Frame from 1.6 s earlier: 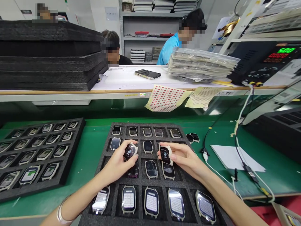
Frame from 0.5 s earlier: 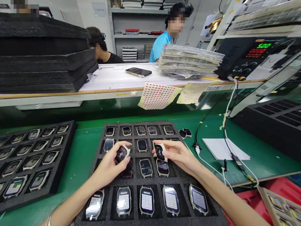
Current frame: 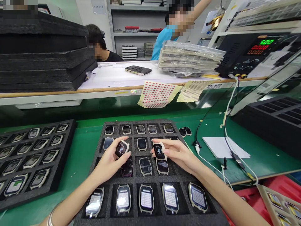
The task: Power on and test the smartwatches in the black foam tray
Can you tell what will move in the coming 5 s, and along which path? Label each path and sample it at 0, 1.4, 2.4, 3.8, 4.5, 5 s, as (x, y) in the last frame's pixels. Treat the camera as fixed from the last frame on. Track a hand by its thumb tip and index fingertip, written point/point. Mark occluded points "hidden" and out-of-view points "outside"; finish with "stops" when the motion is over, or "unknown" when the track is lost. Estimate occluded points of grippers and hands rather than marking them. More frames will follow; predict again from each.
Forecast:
silver smartwatch: (122, 149) (126, 154) (126, 157) (124, 157) (131, 155) (132, 157)
silver smartwatch: (159, 151) (148, 151) (150, 155) (151, 157) (152, 154) (152, 155)
left hand: (130, 153)/(128, 139) (134, 157)/(134, 147) (132, 162)/(136, 150) (129, 160)/(133, 149) (131, 155)/(135, 146) (132, 156)/(136, 149)
right hand: (163, 150)/(153, 140) (152, 150)/(144, 137) (153, 157)/(144, 145) (153, 158)/(143, 147) (153, 151)/(145, 142) (151, 152)/(144, 143)

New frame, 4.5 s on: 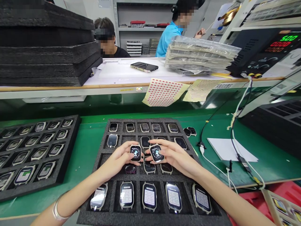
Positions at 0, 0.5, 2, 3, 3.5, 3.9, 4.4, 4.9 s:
silver smartwatch: (135, 153) (136, 155) (123, 155) (103, 162) stops
silver smartwatch: (166, 168) (166, 168) (167, 166) (157, 152) (155, 148) (155, 154) (154, 156) (156, 158)
purple smartwatch: (130, 168) (130, 168) hidden hidden (127, 142) (135, 149) (134, 152) (134, 153)
left hand: (135, 153)/(140, 144) (137, 154)/(141, 147) (127, 165)/(126, 143) (131, 160)/(132, 158) (133, 131)/(137, 131) (141, 152)/(143, 140) (141, 155)/(143, 141) (140, 157)/(143, 143)
right hand: (159, 150)/(150, 140) (157, 151)/(149, 142) (164, 166)/(166, 165) (159, 148)/(149, 134) (158, 144)/(151, 134) (158, 152)/(149, 140) (157, 155)/(148, 141) (158, 158)/(148, 145)

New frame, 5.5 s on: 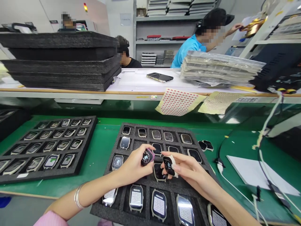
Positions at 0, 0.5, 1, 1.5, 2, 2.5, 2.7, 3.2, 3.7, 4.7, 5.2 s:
silver smartwatch: (169, 166) (170, 162) (170, 159) (171, 162) (172, 166) (180, 177) (181, 178) (181, 181) (182, 184) stops
purple smartwatch: (147, 157) (146, 147) (148, 153) (150, 159) (152, 161) (147, 155) (145, 156) (143, 159) (142, 163) hidden hidden
silver smartwatch: (160, 173) (160, 173) (160, 173) (160, 173) (160, 173) (160, 173) (160, 174) (159, 170) (173, 160) hidden hidden
left hand: (152, 163)/(155, 150) (151, 157)/(151, 137) (154, 162)/(154, 145) (151, 159)/(156, 150) (153, 161)/(158, 152) (152, 159)/(152, 146) (152, 160)/(151, 147) unknown

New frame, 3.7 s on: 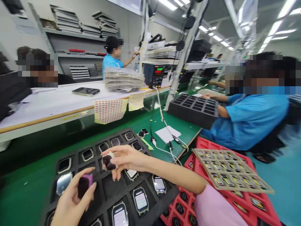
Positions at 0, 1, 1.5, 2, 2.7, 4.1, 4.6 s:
purple smartwatch: (85, 186) hidden hidden (83, 188) (87, 177) (86, 182) (86, 184)
silver smartwatch: (109, 161) hidden hidden (110, 170) (106, 165) (102, 173) (104, 174)

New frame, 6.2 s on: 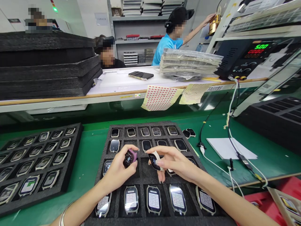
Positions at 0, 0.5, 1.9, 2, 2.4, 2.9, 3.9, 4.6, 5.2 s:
purple smartwatch: (130, 158) (134, 154) (133, 155) (133, 156) (133, 154) (128, 151) (128, 155) (129, 157) (126, 156)
left hand: (135, 161)/(137, 149) (134, 156)/(138, 142) (137, 153)/(138, 145) (137, 152)/(138, 147) (141, 159)/(138, 144) (136, 155)/(132, 139) (134, 157)/(135, 141) (134, 160)/(137, 146) (133, 157)/(134, 145)
right hand: (156, 161)/(146, 152) (154, 155)/(148, 147) (149, 174)/(142, 156) (149, 170)/(142, 157) (148, 147)/(143, 144) (143, 140)/(144, 140) (148, 147)/(140, 137) (148, 150)/(139, 141) (147, 150)/(138, 140)

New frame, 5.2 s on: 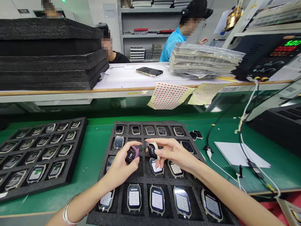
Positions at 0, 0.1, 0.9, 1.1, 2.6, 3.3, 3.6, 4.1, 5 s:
purple smartwatch: (132, 154) (132, 153) (136, 150) (136, 150) (137, 155) (128, 153) (129, 149) stops
silver smartwatch: (152, 150) (152, 150) (152, 148) (154, 148) (148, 145) (146, 144) (145, 144) hidden hidden
silver smartwatch: (119, 143) (119, 143) (119, 143) (119, 143) (119, 143) (119, 138) (140, 132) (142, 142) (142, 148)
left hand: (138, 157)/(140, 144) (138, 156)/(139, 142) (140, 152)/(139, 139) (136, 148)/(139, 140) (143, 161)/(143, 145) (135, 155)/(134, 142) (136, 150)/(134, 139) (136, 151)/(135, 141) (132, 154)/(135, 142)
right hand: (155, 151)/(145, 140) (155, 151)/(145, 140) (155, 145)/(146, 136) (155, 144)/(148, 139) (146, 147)/(145, 142) (114, 142)/(119, 139) (136, 130)/(133, 128) (142, 142)/(134, 133) (142, 148)/(133, 139)

